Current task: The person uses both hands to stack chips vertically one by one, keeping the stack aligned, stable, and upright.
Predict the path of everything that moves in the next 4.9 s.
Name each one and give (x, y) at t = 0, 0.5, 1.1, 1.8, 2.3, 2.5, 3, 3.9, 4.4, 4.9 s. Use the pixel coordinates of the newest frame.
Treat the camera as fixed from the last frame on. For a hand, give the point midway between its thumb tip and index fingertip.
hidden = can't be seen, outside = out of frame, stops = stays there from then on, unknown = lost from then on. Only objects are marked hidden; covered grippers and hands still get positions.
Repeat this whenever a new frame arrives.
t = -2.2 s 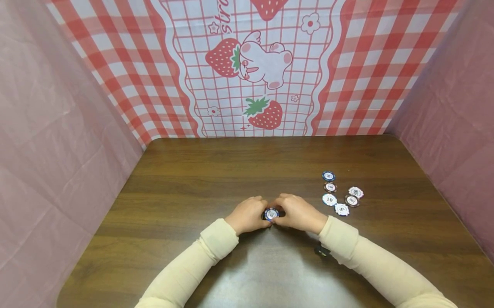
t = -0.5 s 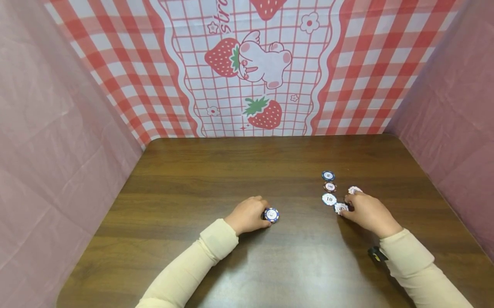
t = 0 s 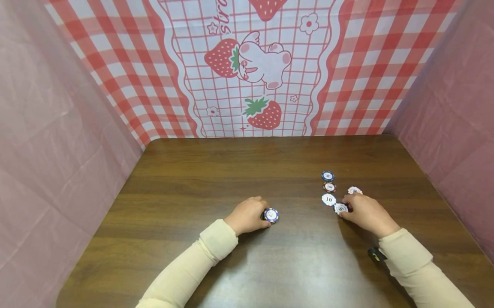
white poker chip marked 5: (341, 209) (341, 208) (339, 208) (321, 200) (298, 199) (289, 200) (276, 208) (272, 213) stops
right hand: (344, 211) (343, 211) (343, 211) (325, 201) (302, 199) (294, 201) (280, 208) (277, 215) stops

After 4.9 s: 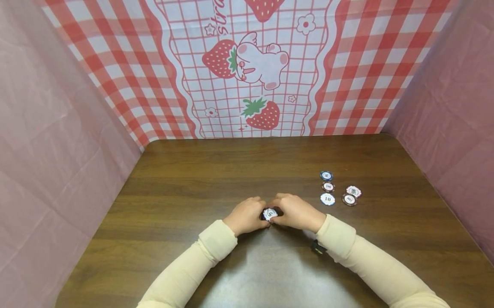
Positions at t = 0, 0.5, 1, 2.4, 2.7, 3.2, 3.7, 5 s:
white poker chip marked 10: (327, 199) (327, 199) hidden (328, 199) (328, 199) (326, 198) (313, 197) (275, 209)
right hand: (273, 215) (286, 206) (311, 199) (331, 203) (333, 202) (332, 201) (318, 198) (279, 210)

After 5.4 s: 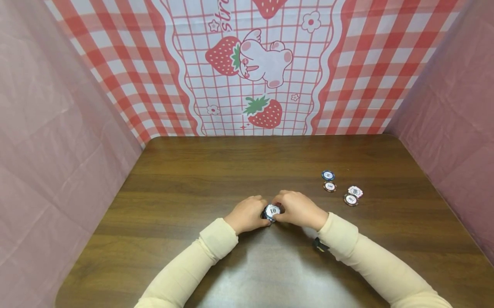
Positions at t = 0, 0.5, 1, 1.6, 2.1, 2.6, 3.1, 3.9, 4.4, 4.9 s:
right hand: (277, 212) (276, 214) (276, 214) (276, 214) (282, 205) (297, 193) (318, 185) (332, 190) stops

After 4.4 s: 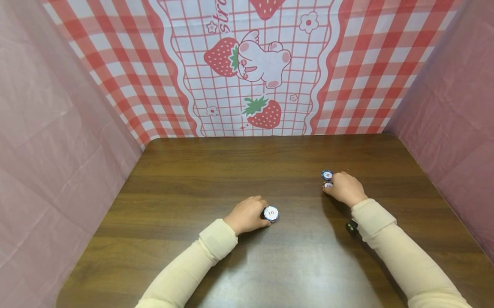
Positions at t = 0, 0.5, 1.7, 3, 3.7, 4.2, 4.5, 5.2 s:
brown-rimmed poker chip: (328, 186) (328, 185) (312, 189) (282, 204) (273, 210) stops
right hand: (332, 189) (333, 190) (316, 190) (285, 203) (278, 211) (274, 211) stops

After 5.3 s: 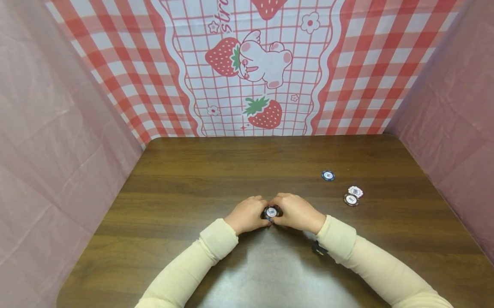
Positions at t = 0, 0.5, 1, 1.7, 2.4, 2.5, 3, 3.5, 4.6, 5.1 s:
blue-rimmed poker chip: (328, 175) (328, 175) (328, 175) (328, 175) (327, 175) (327, 175) (327, 175) (327, 175) (320, 177) (307, 182)
right hand: (274, 212) (275, 211) (287, 194) (320, 172) (333, 175) (332, 178) (331, 181) (333, 180) (324, 178) (310, 182)

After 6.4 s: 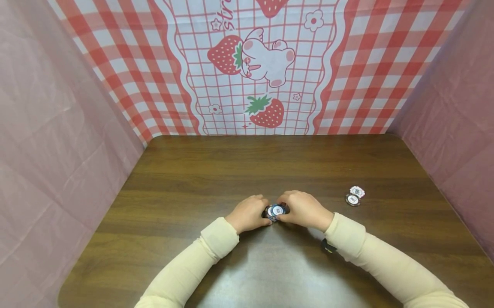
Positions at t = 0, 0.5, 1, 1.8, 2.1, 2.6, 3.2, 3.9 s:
right hand: (281, 211) (278, 212) (276, 212) (280, 208) (291, 201) (316, 193) (343, 192) (354, 196)

